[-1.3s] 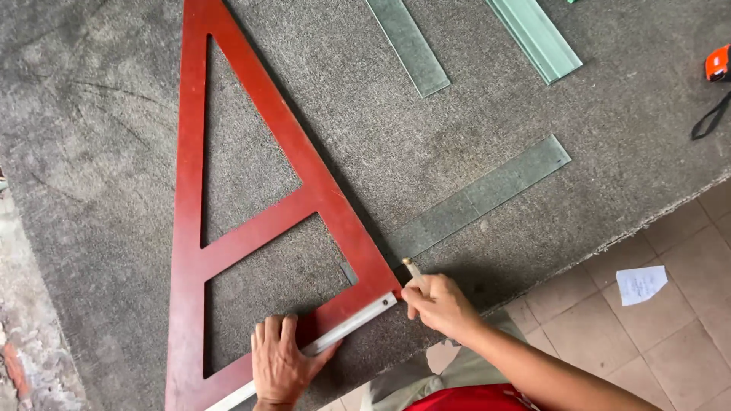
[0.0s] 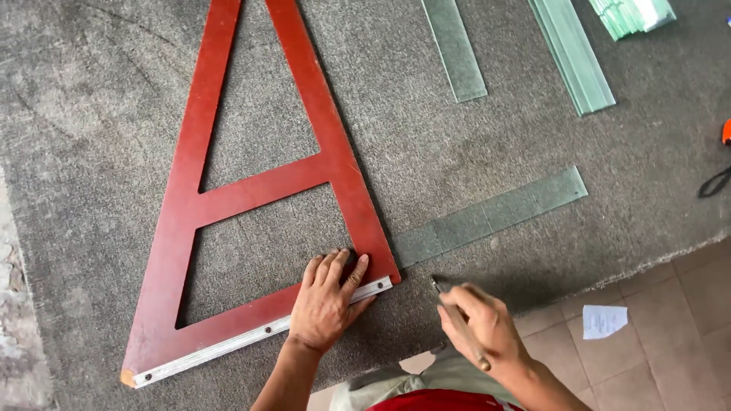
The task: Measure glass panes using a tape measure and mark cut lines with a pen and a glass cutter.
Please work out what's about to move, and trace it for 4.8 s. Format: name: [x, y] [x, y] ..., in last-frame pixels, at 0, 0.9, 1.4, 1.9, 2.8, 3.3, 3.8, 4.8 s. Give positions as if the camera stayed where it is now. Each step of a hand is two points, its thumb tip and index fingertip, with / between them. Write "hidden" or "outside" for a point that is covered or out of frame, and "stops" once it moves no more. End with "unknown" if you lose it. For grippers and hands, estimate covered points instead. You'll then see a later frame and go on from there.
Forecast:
red triangular set square: [263, 188] [223, 199] [314, 138] [383, 91] stops
metal glass cutter: [460, 323] [419, 279] [523, 264] [648, 116] [616, 107] stops
long marked glass strip: [474, 223] [474, 223] [474, 223] [474, 223] [497, 182] [504, 182] [463, 207] [499, 180]
small rectangular glass piece: hidden hidden hidden hidden hidden hidden [545, 109] [505, 102]
right hand: [442, 302]/[447, 305] [404, 262]/[415, 266] [501, 253]/[503, 250] [624, 116]/[627, 103] [625, 160]/[580, 168] [564, 169]/[568, 194] [535, 120]/[545, 140] [582, 141]/[579, 165]

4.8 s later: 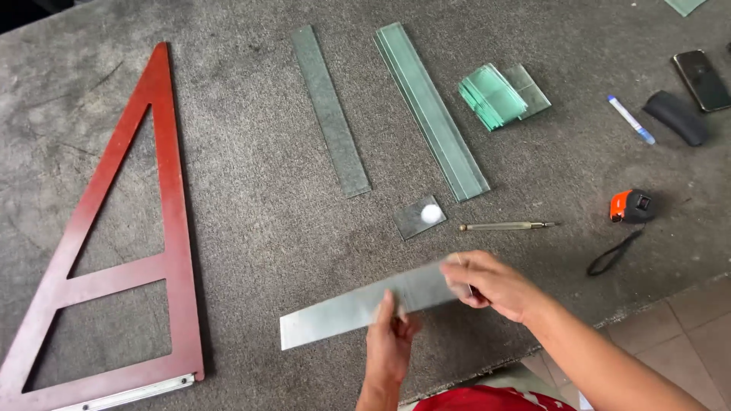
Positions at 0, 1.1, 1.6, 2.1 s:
long marked glass strip: [377, 304] [338, 331] [320, 359] [395, 296]
small rectangular glass piece: hidden [450, 279] [425, 220] [443, 219]
left hand: [386, 293]/[400, 312] [381, 306]/[406, 330] [394, 319]/[404, 355] [453, 328]/[436, 342]
right hand: [452, 268]/[462, 289] [442, 289]/[453, 313] [407, 232]/[420, 243] [468, 258]/[473, 280]

